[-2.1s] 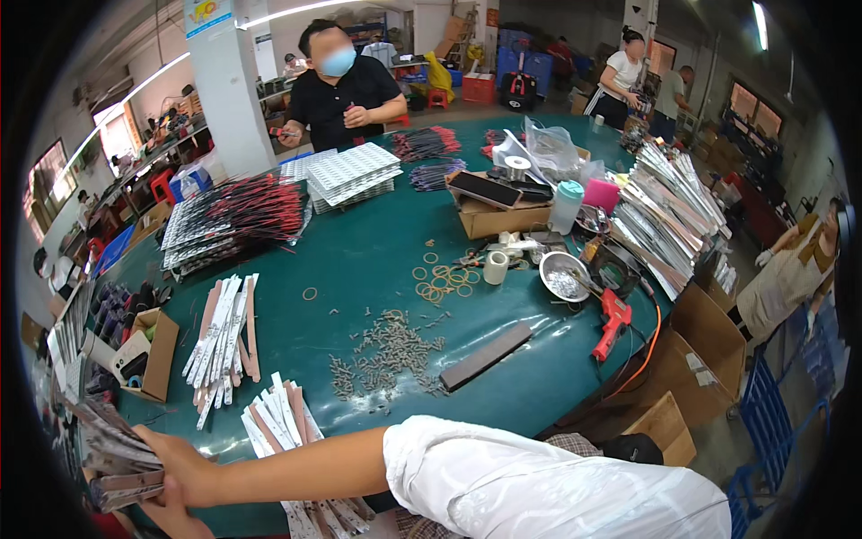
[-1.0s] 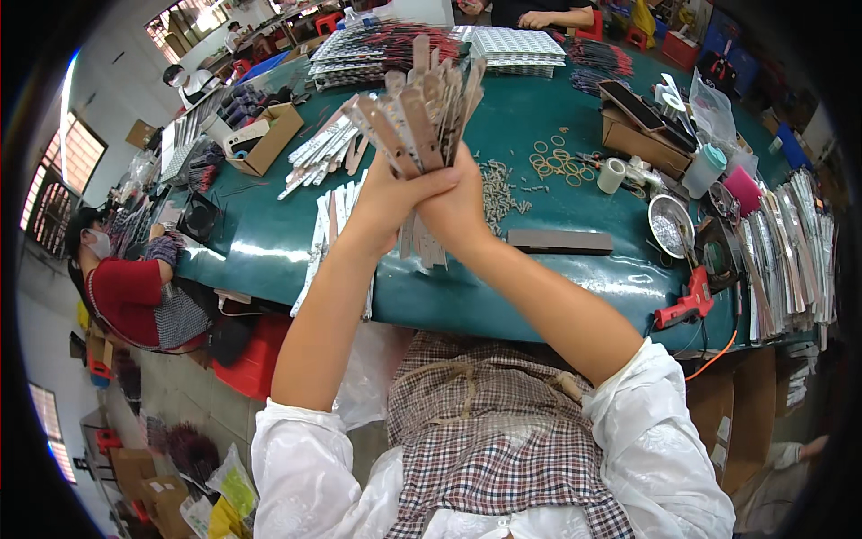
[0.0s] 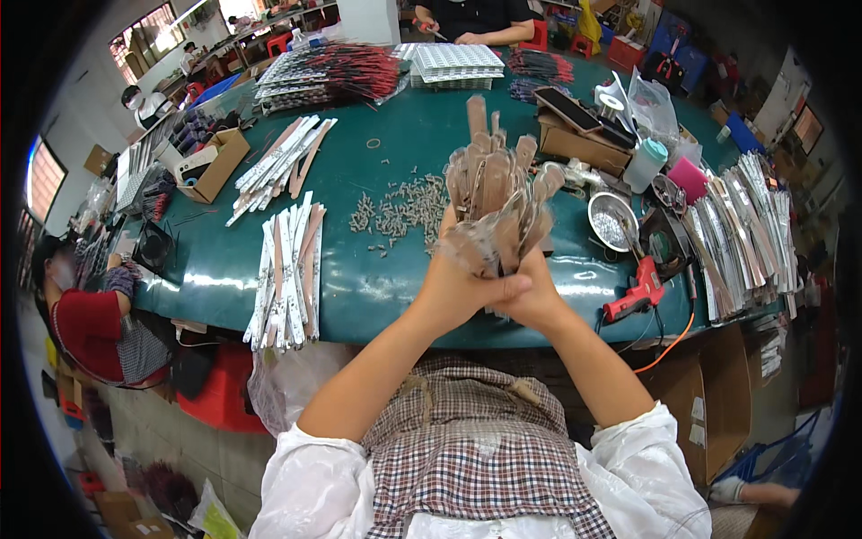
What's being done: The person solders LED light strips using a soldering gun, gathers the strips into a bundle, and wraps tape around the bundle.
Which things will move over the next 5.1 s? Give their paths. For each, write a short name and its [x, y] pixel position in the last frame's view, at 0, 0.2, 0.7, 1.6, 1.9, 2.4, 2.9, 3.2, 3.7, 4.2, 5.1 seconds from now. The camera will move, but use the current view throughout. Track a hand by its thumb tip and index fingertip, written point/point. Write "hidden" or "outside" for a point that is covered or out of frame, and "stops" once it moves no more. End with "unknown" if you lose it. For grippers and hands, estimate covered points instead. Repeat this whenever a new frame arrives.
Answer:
bundle of LED strips: [493, 243] [484, 239] [501, 236] [467, 240] [465, 231] [471, 239] [477, 239] [470, 245] [416, 228] [385, 222] [465, 238]
roll of clear tape: [549, 178] [549, 178] [549, 178] [549, 178] [549, 178] [549, 178] [549, 178] [549, 178] [549, 178] [540, 193] [516, 231]
left hand: [527, 285]/[507, 230] [524, 290]/[508, 236] [529, 279]/[500, 215] [511, 279]/[485, 240] [506, 288]/[489, 242] [511, 275]/[485, 241] [507, 265]/[490, 238] [509, 274]/[488, 238] [461, 242]/[444, 209] [406, 230]/[404, 187] [488, 269]/[488, 243]
right hand: [468, 285]/[496, 201] [462, 297]/[494, 214] [467, 300]/[490, 228] [459, 292]/[477, 238] [464, 286]/[476, 238] [461, 290]/[479, 241] [462, 300]/[472, 247] [448, 297]/[457, 257] [440, 320]/[457, 250] [544, 185]/[543, 167] [517, 198]/[512, 199]

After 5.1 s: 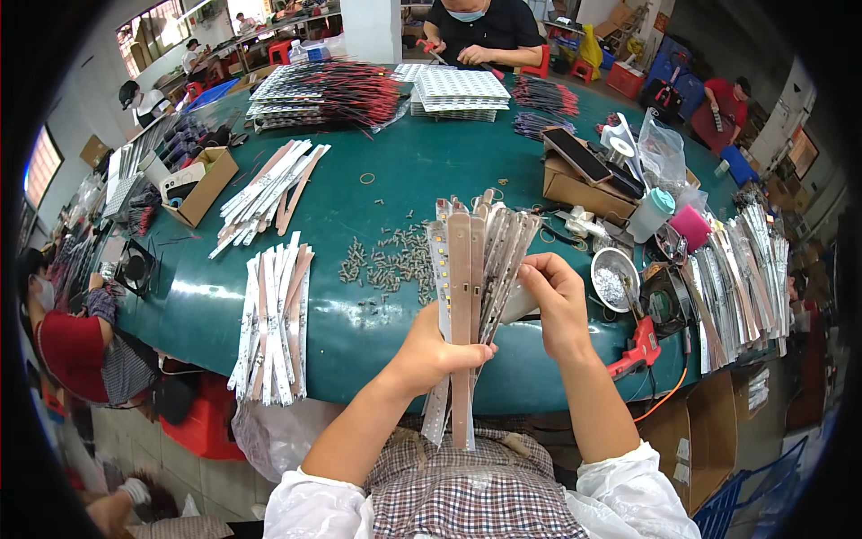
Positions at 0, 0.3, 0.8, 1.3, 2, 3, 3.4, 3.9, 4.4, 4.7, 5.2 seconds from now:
bundle of LED strips: [465, 313] [470, 327] [467, 326] [437, 328] [443, 342] [471, 358] [473, 356] [453, 355] [458, 353] stops
roll of clear tape: [519, 302] [521, 316] [510, 316] [494, 315] [526, 367] [534, 351] [532, 349] [540, 335] [533, 339] [536, 339] [567, 330]
left hand: [488, 350]/[488, 317] [496, 363]/[490, 319] [486, 363]/[488, 321] [452, 346]/[469, 307] [459, 359]/[465, 306] [488, 393]/[495, 339] [487, 392]/[493, 343] [462, 375]/[490, 326] [467, 377]/[497, 328] [472, 372]/[496, 321] [468, 368]/[496, 317]
right hand: [523, 267]/[516, 266] [518, 266]/[513, 270] [507, 277]/[508, 273] [491, 288]/[500, 287] [507, 292]/[514, 293] [537, 369]/[532, 323] [533, 371]/[535, 320] [539, 361]/[548, 312] [531, 361]/[526, 320] [533, 360]/[535, 318] [558, 333]/[578, 293]

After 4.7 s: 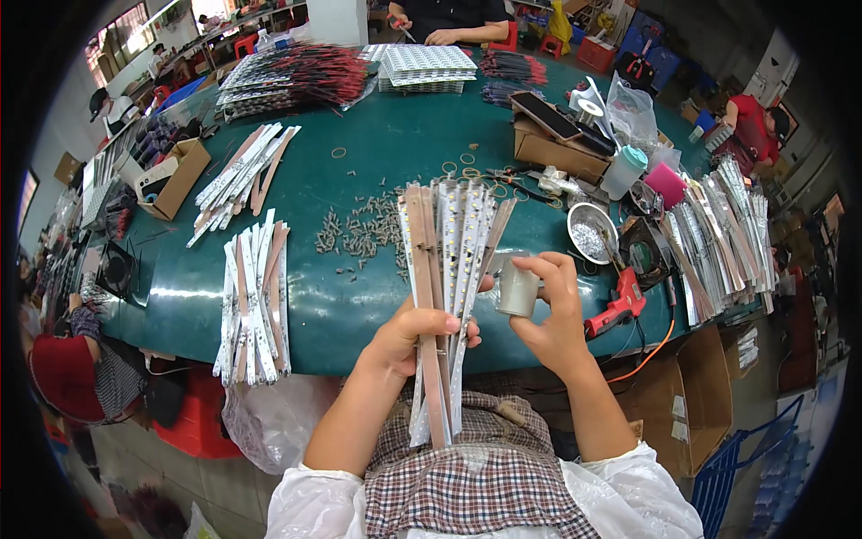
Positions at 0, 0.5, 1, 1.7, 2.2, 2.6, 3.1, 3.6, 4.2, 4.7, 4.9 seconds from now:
bundle of LED strips: [439, 307] [443, 305] [456, 306] [499, 253] [528, 251] [491, 254] [475, 347] [458, 378] [472, 264] [472, 245] [474, 249]
roll of clear tape: [517, 287] [548, 279] [530, 280] [585, 270] [575, 269] [541, 281] [530, 378] [553, 370] [541, 345] [527, 323] [529, 332]
left hand: [455, 321]/[476, 273] [450, 318]/[475, 270] [457, 321]/[485, 270] [520, 284]/[525, 239] [539, 275]/[529, 244] [510, 283]/[505, 260] [484, 377]/[498, 362] [468, 404]/[482, 371] [461, 303]/[483, 245] [469, 252]/[483, 205] [469, 253]/[486, 218]
right hand: [517, 311]/[514, 264] [540, 282]/[556, 242] [516, 290]/[540, 246] [575, 276]/[617, 239] [560, 272]/[613, 241] [575, 284]/[576, 248] [564, 364]/[552, 350] [542, 396]/[523, 391] [538, 347]/[513, 320] [527, 330]/[496, 313] [526, 333]/[511, 335]

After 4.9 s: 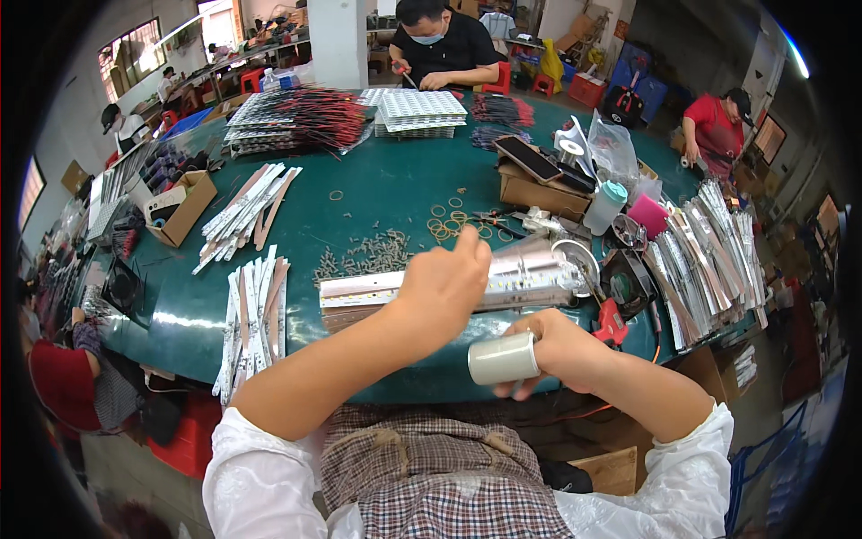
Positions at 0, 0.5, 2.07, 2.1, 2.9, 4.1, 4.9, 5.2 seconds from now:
bundle of LED strips: [455, 286] [442, 403] [486, 299] [486, 300] [506, 317] [514, 267] [495, 338] [469, 330]
roll of clear tape: [504, 358] [486, 446] [504, 349] [507, 349] [539, 351] [537, 309] [535, 332] [534, 340]
left hand: [451, 289]/[465, 257] [450, 446]/[482, 420] [475, 318]/[470, 270] [473, 315]/[471, 269] [501, 369]/[503, 289] [496, 335]/[476, 258] [483, 388]/[505, 333] [479, 358]/[487, 317]
right hand: [500, 359]/[488, 362] [516, 430]/[472, 431] [510, 340]/[493, 315] [511, 341]/[495, 314] [547, 348]/[524, 303] [548, 292]/[527, 281] [525, 331]/[504, 318] [556, 338]/[514, 329]

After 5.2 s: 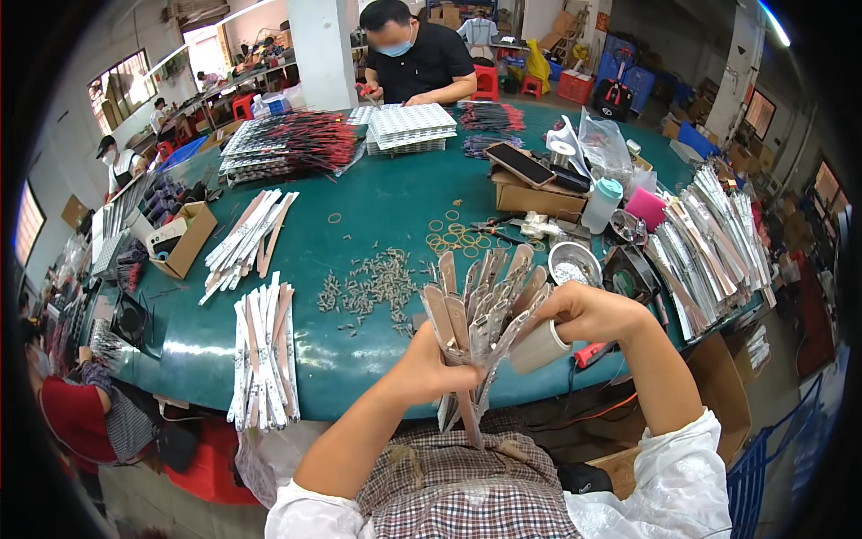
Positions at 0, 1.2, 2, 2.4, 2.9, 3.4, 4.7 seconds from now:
bundle of LED strips: [471, 344] [411, 334] [408, 286] [744, 190] [728, 226] stops
roll of clear tape: [539, 346] [497, 324] [502, 257] stops
bundle of LED strips: [264, 354] [264, 354] [264, 354] [264, 354] [264, 354] [264, 354] [293, 402]
left hand: [484, 369]/[488, 329] [454, 331]/[427, 293] [454, 252]/[431, 221] [536, 274]/[505, 223] [426, 319]/[413, 287] [271, 340]/[241, 330] [247, 440]/[277, 439]
right hand: [560, 343]/[517, 338] [487, 281]/[480, 292] [482, 368]/[490, 256] [730, 220]/[756, 182] [721, 229]/[738, 231] unknown

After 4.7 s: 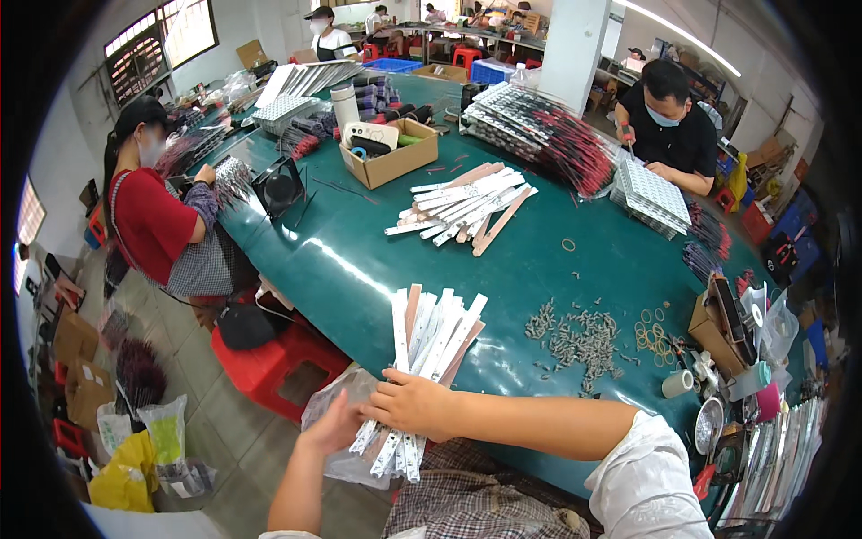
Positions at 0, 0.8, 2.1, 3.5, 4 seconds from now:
bundle of LED strips: [418, 381] [440, 331] [455, 288] [496, 343] [579, 392]
left hand: [346, 390]/[376, 404] [352, 289]/[421, 340] [490, 328]/[461, 280] [531, 365]/[516, 300] [603, 424]/[601, 372]
right hand: [419, 426]/[369, 406] [422, 360]/[426, 294] [436, 361]/[454, 273] [530, 447]/[557, 358] [668, 376]/[672, 373]

